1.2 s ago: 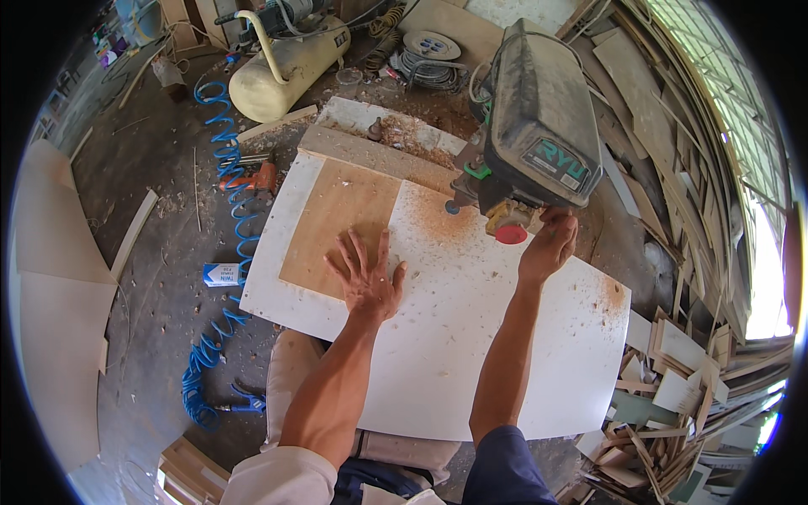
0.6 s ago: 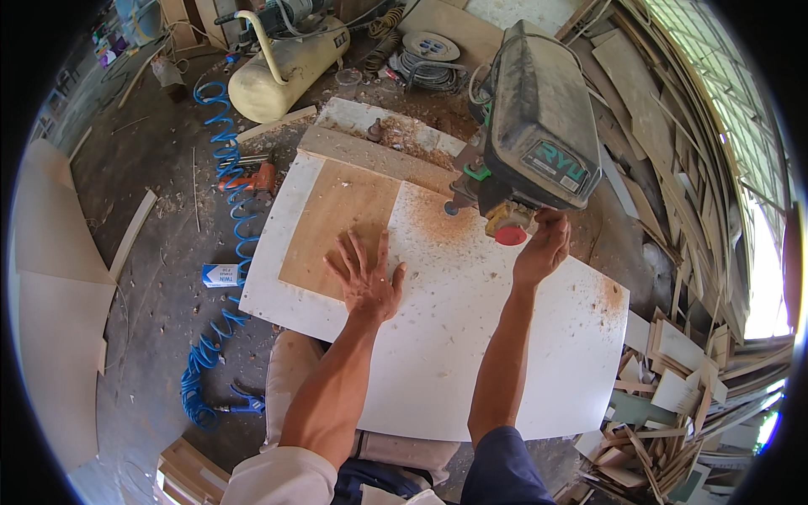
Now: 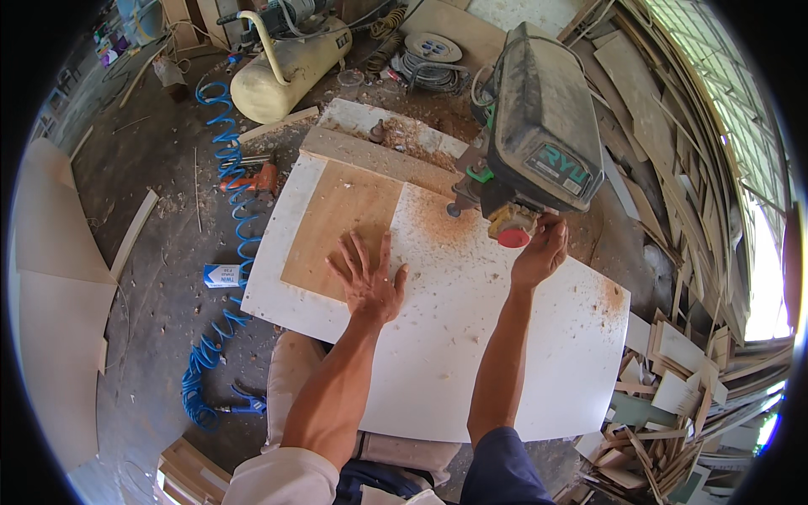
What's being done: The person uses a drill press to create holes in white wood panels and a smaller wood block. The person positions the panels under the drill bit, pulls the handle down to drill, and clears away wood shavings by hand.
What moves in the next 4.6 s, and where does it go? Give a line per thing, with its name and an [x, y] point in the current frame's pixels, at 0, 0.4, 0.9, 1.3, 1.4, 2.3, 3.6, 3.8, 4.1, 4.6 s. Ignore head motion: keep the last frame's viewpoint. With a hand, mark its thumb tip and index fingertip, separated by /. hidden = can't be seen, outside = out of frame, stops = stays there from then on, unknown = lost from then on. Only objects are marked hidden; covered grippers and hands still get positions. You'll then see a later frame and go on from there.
drill press feed handle with green knobs: [547, 226] [588, 205] [589, 207] [554, 223] [553, 221] [542, 207] [544, 209] [547, 211] [560, 216] [567, 212]
right hand: [566, 226]/[543, 226] [605, 171]/[579, 173] [594, 179]/[579, 177] [544, 217]/[541, 211] [538, 209]/[538, 206] [526, 191]/[525, 195] [532, 193]/[529, 199] [536, 197]/[534, 200] [548, 203]/[549, 199] [551, 199]/[554, 197]

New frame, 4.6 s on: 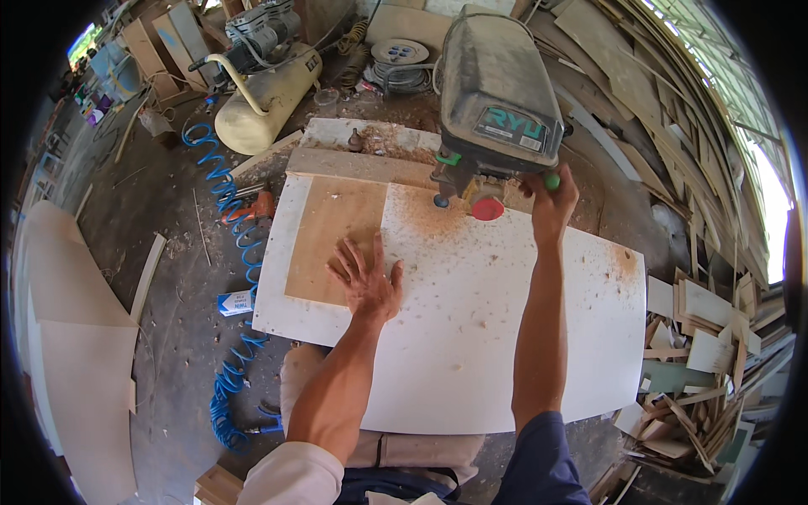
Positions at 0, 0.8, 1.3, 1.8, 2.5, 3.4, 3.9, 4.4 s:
large white wood panel: [500, 316] [500, 316] [500, 316] [500, 316] [516, 317] [515, 339] stops
drill press feed handle with green knobs: [548, 178] [531, 197] [537, 182] [532, 176] [537, 156] stops
red and yellow switch cover: [487, 208] [487, 208] [487, 208] [487, 208] [485, 193] [483, 180] stops
right hand: [531, 170]/[533, 166] [516, 195]/[524, 182] [526, 139]/[526, 123] [516, 170]/[504, 175] [474, 198]/[506, 168] [482, 191]/[496, 185] [485, 193]/[494, 188] [497, 208]/[498, 198]

